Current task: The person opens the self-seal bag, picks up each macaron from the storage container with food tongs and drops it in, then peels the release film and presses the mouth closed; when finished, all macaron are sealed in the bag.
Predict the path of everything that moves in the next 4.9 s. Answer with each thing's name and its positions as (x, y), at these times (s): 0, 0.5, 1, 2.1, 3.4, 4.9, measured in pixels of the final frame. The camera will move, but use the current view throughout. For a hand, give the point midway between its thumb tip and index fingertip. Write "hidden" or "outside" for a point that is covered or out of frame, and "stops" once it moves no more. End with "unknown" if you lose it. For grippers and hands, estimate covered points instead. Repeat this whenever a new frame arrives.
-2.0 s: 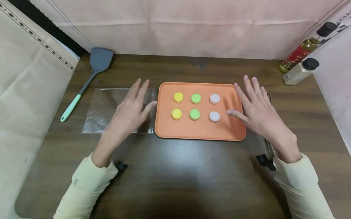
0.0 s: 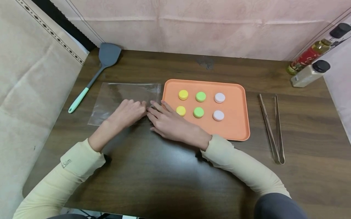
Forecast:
metal food tongs: (274, 129) (274, 129) (274, 129) (270, 106) (242, 108) (171, 107)
pale lavender macaron: (219, 97) (219, 97) (219, 97) (219, 97) (219, 97) (143, 104)
left hand: (141, 109) (135, 104) stops
right hand: (147, 121) (151, 121) (264, 122) (276, 124) (245, 116) (173, 113)

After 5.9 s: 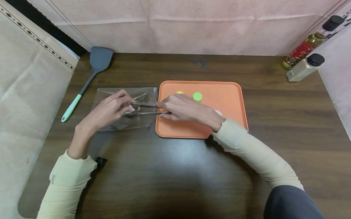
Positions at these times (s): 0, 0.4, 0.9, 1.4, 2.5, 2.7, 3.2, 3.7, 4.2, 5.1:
metal food tongs: (155, 110) (153, 110) (150, 110) (137, 111) (129, 112) (128, 113) (132, 111) (186, 107) (241, 121) (245, 124)
left hand: (134, 107) (130, 104) (131, 104) (130, 104) (128, 101) (127, 101) (121, 104) (120, 102) (120, 104) (123, 107)
right hand: (156, 112) (157, 112) (154, 113) (138, 114) (130, 116) (128, 114) (132, 111) (198, 112) (246, 126) (252, 130)

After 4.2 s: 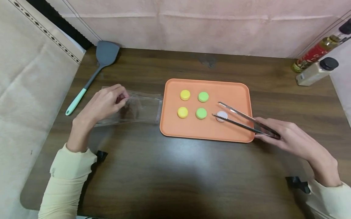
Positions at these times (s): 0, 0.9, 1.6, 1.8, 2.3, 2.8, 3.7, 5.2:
metal food tongs: (248, 123) (252, 127) (229, 119) (210, 114) (184, 109) (164, 108) (141, 105) (169, 109)
pale lavender macaron: (222, 116) (222, 116) (196, 111) (179, 107) (155, 105) (137, 106) hidden hidden
right hand: (253, 129) (258, 133) (236, 123) (219, 121) (192, 116) (173, 114) (151, 110) (179, 114)

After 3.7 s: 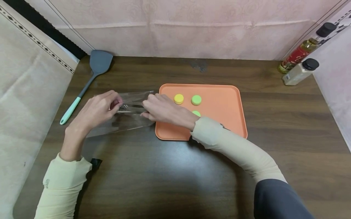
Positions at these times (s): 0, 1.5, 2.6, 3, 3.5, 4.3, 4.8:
metal food tongs: (136, 109) (164, 112) (229, 121) (229, 122) (226, 122) (206, 115) (184, 112)
green macaron: (196, 114) (196, 114) (196, 114) (196, 114) (193, 116) (172, 110) (152, 110)
right hand: (145, 115) (173, 117) (239, 128) (239, 128) (240, 130) (220, 122) (196, 118)

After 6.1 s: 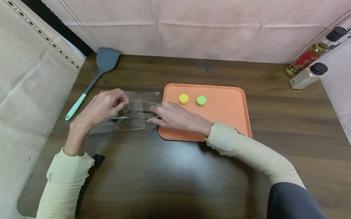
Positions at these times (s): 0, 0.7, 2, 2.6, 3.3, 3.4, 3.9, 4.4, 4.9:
metal food tongs: (142, 115) (154, 115) (228, 107) (229, 108) (214, 113) (210, 113) (179, 114) (159, 112) (150, 110)
green macaron: (201, 100) (201, 100) (201, 100) (201, 100) (185, 107) (181, 107) (150, 109) (131, 108) (125, 106)
right hand: (152, 120) (164, 122) (239, 115) (239, 115) (226, 120) (223, 121) (190, 122) (169, 118) (159, 115)

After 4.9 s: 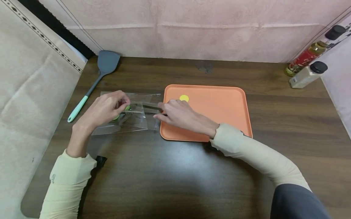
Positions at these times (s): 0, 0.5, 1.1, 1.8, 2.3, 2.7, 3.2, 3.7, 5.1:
metal food tongs: (150, 111) (144, 109) (159, 109) (207, 116) (212, 117) (211, 119) (208, 121) (193, 116) (151, 117)
green macaron: (126, 108) (118, 105) stops
yellow macaron: (182, 117) (182, 117) (182, 117) (182, 117) (182, 117) (181, 116) (178, 118) (162, 113) (125, 114)
right hand: (159, 116) (153, 113) (169, 116) (219, 121) (224, 122) (224, 126) (220, 127) (207, 123) (161, 122)

